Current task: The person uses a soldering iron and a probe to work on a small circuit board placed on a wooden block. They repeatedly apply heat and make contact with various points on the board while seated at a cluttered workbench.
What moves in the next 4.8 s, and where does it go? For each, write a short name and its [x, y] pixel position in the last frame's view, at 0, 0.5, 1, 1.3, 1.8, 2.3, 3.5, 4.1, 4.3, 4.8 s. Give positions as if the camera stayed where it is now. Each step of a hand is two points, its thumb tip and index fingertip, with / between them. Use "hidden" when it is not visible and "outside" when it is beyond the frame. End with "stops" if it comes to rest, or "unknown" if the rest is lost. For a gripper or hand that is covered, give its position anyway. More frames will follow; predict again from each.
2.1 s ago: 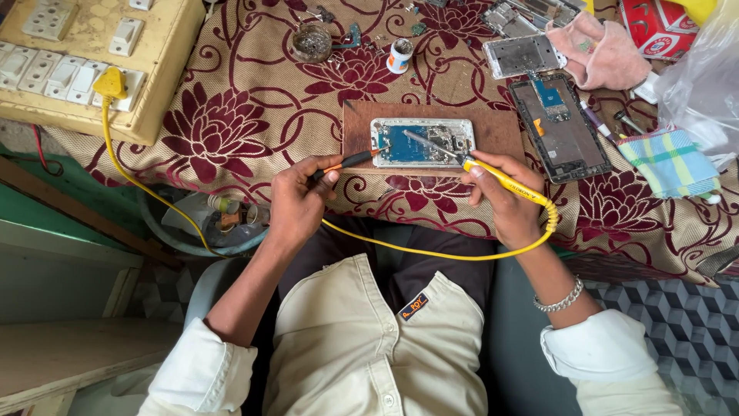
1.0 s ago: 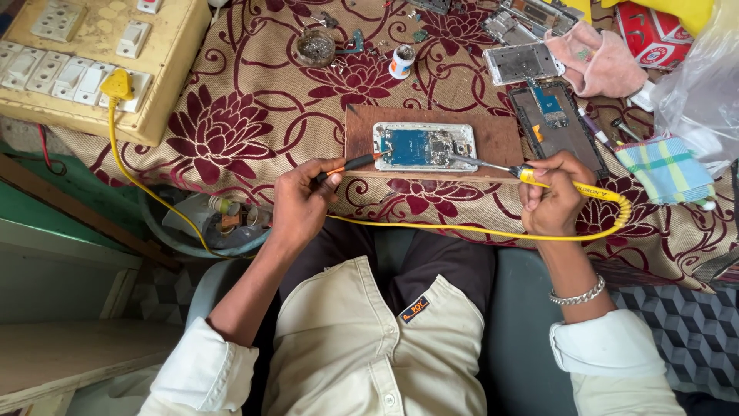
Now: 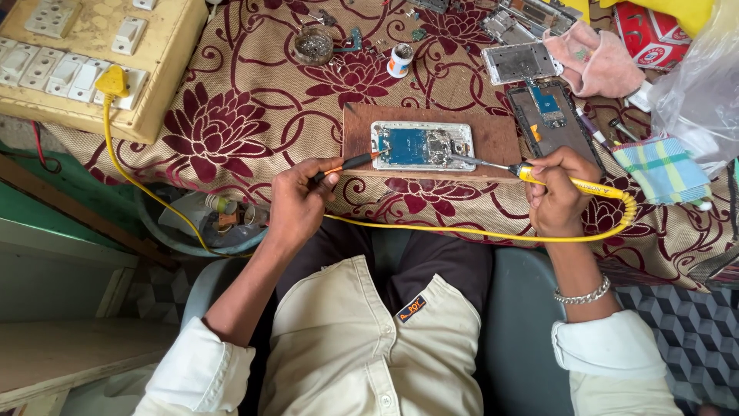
yellow soldering iron: [530, 173] [533, 179] [536, 178] [545, 174] [549, 171] [546, 174] [540, 160] [540, 160] [542, 159] [556, 151]
black and orange probe: [342, 166] [356, 170] [358, 168] [364, 170] [367, 170] [366, 169] [372, 168] [396, 168] [407, 165] [416, 162]
left hand: [339, 177]/[343, 159] [352, 179]/[356, 162] [353, 177]/[357, 161] [360, 180]/[363, 162] [364, 179]/[366, 161] [363, 177]/[365, 159] [370, 177]/[366, 155] [402, 175]/[398, 163] [413, 173]/[409, 159] [413, 180]/[412, 160]
right hand: [546, 170]/[538, 174] [544, 175]/[537, 178] [547, 172]/[541, 177] [560, 167]/[554, 171] [562, 164]/[556, 167] [561, 166]/[553, 172] [550, 158]/[546, 150] [542, 162]/[535, 149] [545, 162]/[537, 149] [572, 142]/[552, 140]

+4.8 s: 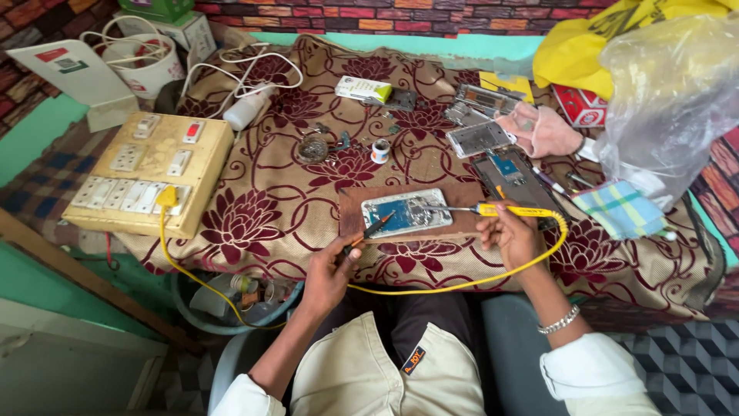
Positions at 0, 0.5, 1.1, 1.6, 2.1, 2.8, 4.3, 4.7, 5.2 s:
black and orange probe: [364, 236] [363, 239] [352, 241] [357, 244] [348, 239] [330, 233] [339, 234] stops
left hand: [362, 253]/[361, 234] [361, 256]/[356, 236] [353, 250]/[348, 232] [352, 257]/[348, 238] [340, 248]/[336, 231] [317, 234]/[312, 220] [330, 238]/[328, 232] stops
right hand: [502, 201]/[486, 201] [495, 203]/[481, 211] [490, 211]/[477, 205] [502, 209]/[487, 206] [499, 211]/[484, 207] [506, 205]/[487, 210] [507, 214]/[495, 218] [504, 216]/[492, 220] [500, 217]/[489, 223]

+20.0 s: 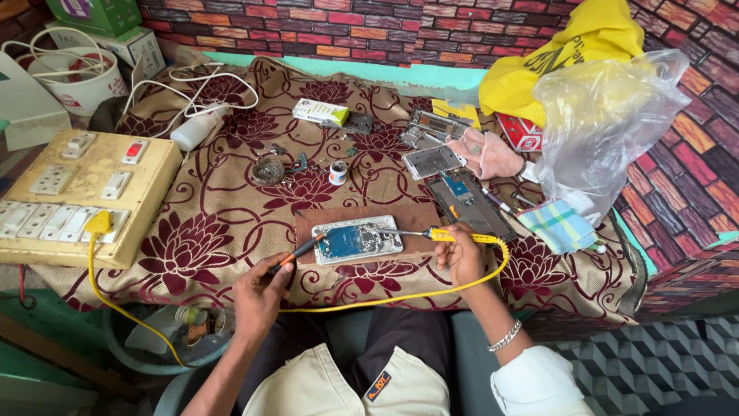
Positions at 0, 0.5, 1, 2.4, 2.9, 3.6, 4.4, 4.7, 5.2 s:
black and orange probe: [297, 253] [300, 256] [299, 257] [316, 262] [316, 262] [316, 265] [315, 267] stops
left hand: [292, 267]/[287, 252] [295, 271]/[290, 255] [295, 271]/[290, 254] [313, 276]/[309, 260] [308, 278]/[306, 265] [307, 279]/[307, 266] [304, 280]/[304, 270] [303, 281]/[300, 270] [302, 281]/[298, 271]

